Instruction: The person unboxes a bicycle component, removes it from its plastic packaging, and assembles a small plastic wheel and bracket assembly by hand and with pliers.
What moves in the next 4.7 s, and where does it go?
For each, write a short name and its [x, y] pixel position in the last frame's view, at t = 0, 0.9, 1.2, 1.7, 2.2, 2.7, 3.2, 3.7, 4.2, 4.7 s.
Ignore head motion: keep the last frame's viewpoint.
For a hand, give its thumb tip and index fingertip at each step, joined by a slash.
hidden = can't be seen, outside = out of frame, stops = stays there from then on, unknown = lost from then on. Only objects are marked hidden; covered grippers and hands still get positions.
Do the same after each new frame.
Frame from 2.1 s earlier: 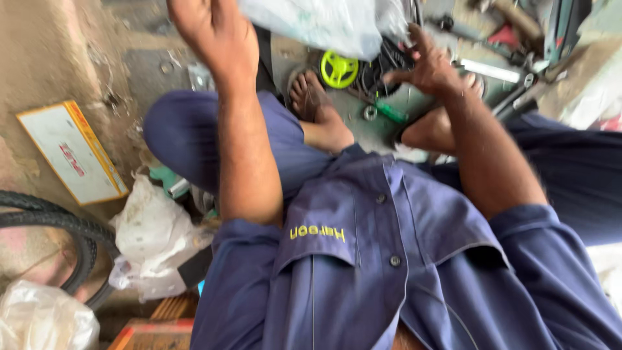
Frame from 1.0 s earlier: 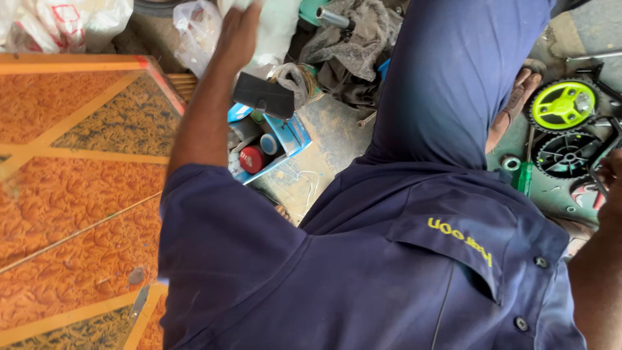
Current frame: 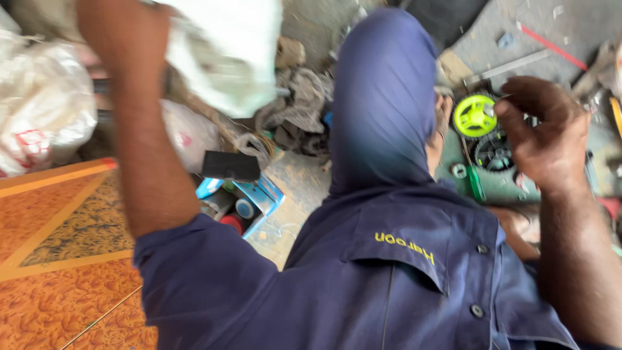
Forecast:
clear plastic bag: hidden [251, 77] [344, 93] hidden hidden hidden hidden hidden hidden hidden
white sack: [225, 51] [322, 85] [335, 58] [380, 70] [396, 78] [301, 51] [174, 65] [229, 97] [325, 97] [325, 97]
left hand: [159, 4]/[136, 3] [265, 60]/[254, 33] [343, 97]/[340, 59] [373, 101]/[369, 87] [370, 135]/[357, 83] [226, 48]/[212, 10] [209, 51]/[193, 32] [260, 60]/[245, 41] outside [616, 89]/[597, 77]
right hand: [501, 106]/[513, 93] [387, 74]/[382, 54] [392, 87]/[387, 64] [390, 119]/[377, 108] [398, 126]/[391, 110] [455, 103]/[471, 82] [586, 176]/[593, 168] [515, 190]/[523, 188] [506, 148]/[505, 148] [503, 146]/[508, 136]

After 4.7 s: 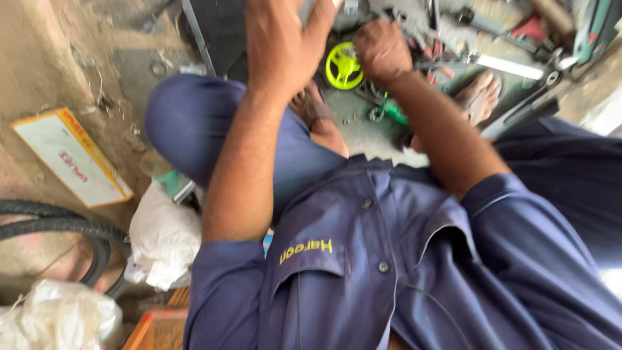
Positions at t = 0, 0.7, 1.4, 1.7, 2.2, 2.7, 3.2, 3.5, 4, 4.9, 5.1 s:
small clear hardware packet: hidden hidden [350, 6] [382, 15] [389, 23] [388, 22] [393, 28] [396, 32] [392, 30] hidden hidden
left hand: outside/[312, 1] outside/[324, 6] outside [378, 11]/[379, 5] [371, 12]/outside [392, 21]/[372, 29] [406, 21]/[403, 38] [402, 41]/[395, 34] [383, 37]/[388, 20] [342, 13]/[351, 6] [349, 8]/[337, 14]
right hand: [365, 54]/[359, 43] [362, 52]/[353, 48] [365, 10]/[365, 13] [392, 20]/[397, 5] [407, 16]/[412, 15] [387, 28]/[393, 28] [384, 65]/[389, 54] [389, 46]/[380, 30] [433, 4]/[383, 15] [371, 23]/[371, 22] unknown

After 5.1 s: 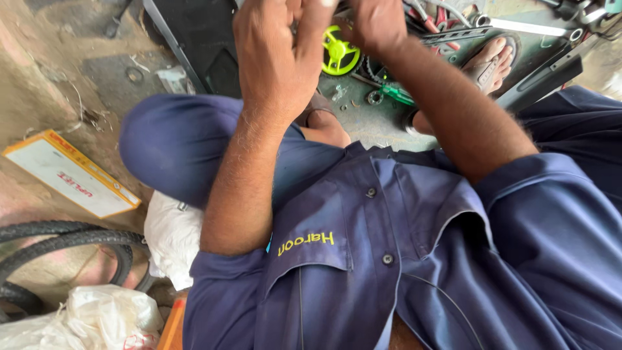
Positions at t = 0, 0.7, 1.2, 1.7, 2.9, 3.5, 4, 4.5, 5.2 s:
black training wheel: [338, 52] [327, 57] [369, 23] [353, 50] [304, 24] [285, 39] [264, 56] [334, 18] [347, 70]
neon green hub cap: [338, 52] [324, 58] [370, 25] [356, 52] hidden hidden hidden hidden hidden
black metal wheel bracket: hidden hidden hidden hidden hidden outside [389, 3] outside [414, 11]
left hand: outside/[304, 0] [167, 122]/[133, 121] outside outside outside unknown

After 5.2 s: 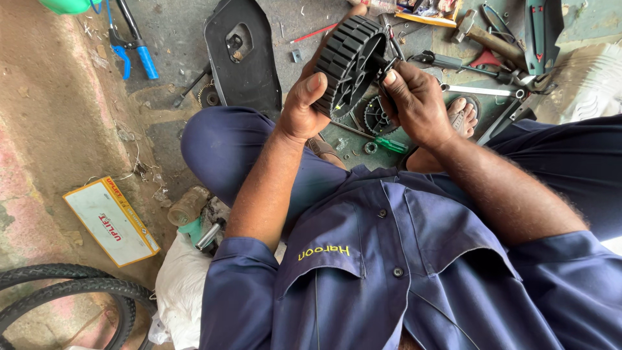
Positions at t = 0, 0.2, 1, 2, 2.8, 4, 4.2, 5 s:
black training wheel: [348, 66] [345, 70] [333, 63] [347, 46] [383, 61] [333, 109] stops
black training wheel: [380, 116] [380, 116] [380, 116] [380, 116] [380, 116] [380, 116] [380, 116] [356, 69]
neon green hub cap: hidden hidden hidden [335, 46] [368, 62] [308, 74] [295, 73] [295, 73]
black metal wheel bracket: [388, 73] [388, 81] [359, 99] [414, 95] [391, 110] [368, 84] [362, 80] [384, 40]
left hand: [315, 79]/[349, 21] [316, 80]/[347, 32] [307, 59]/[336, 43] [357, 67]/[339, 14] [396, 90]/[367, 42] [330, 67]/[302, 54] [331, 69]/[308, 55] [327, 39]/[351, 36]
right hand: [386, 74]/[387, 95] [386, 73]/[393, 98] [351, 108]/[363, 113] [411, 55]/[403, 59] [403, 53]/[383, 47] [387, 111]/[387, 95] [376, 106]/[378, 100] [380, 59]/[389, 49]

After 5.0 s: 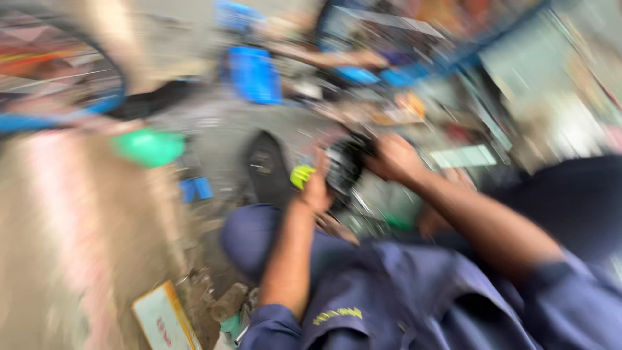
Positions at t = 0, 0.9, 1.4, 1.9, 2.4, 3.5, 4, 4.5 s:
black training wheel: [342, 167] [322, 163] [323, 167] [335, 164] [341, 169] [312, 162] [315, 162] [328, 159]
black metal wheel bracket: [363, 144] [376, 177] [370, 170] [370, 164] [382, 168] [360, 181] [349, 173] hidden
left hand: [318, 152]/[338, 145] [298, 152]/[321, 125] [292, 160]/[324, 133] [322, 156]/[338, 138] [333, 157]/[349, 136] [300, 159]/[317, 132] [290, 152]/[320, 136] [319, 157]/[334, 134]
right hand: [364, 157]/[370, 149] [366, 155]/[370, 179] [365, 155]/[367, 176] [363, 144]/[370, 170] [373, 146]/[371, 166] [352, 165]/[355, 182] [344, 179]/[362, 191] [333, 185]/[351, 188]

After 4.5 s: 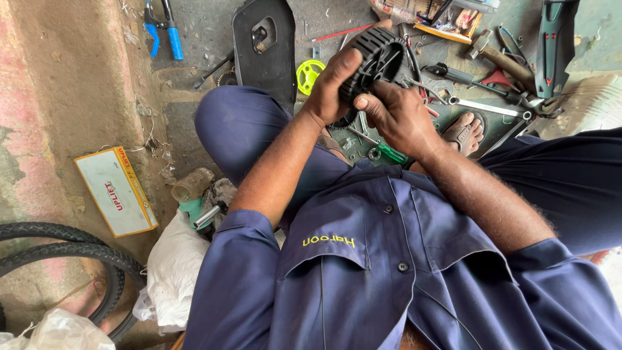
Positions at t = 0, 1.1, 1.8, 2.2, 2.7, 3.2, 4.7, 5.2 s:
black training wheel: [372, 64] [405, 75] [402, 74] [392, 77] [374, 61] [371, 75] [404, 86] [392, 91]
neon green hub cap: hidden [397, 75] [385, 75] [384, 76] hidden hidden [381, 86] [344, 83]
black metal wheel bracket: hidden [402, 127] [399, 128] [389, 131] [403, 106] [414, 102] [391, 136] [385, 128]
left hand: [354, 58]/[380, 32] [401, 88]/[395, 53] [384, 90]/[382, 39] [403, 113]/[385, 40] [381, 98]/[363, 17] [338, 58]/[373, 40] [395, 108]/[387, 62] [362, 69]/[360, 70]
right hand: [357, 102]/[373, 113] [430, 58]/[401, 63] [405, 75]/[405, 43] [426, 61]/[382, 61] [416, 66]/[398, 50] [412, 71]/[411, 77] [418, 73]/[395, 61] [401, 81]/[400, 62]

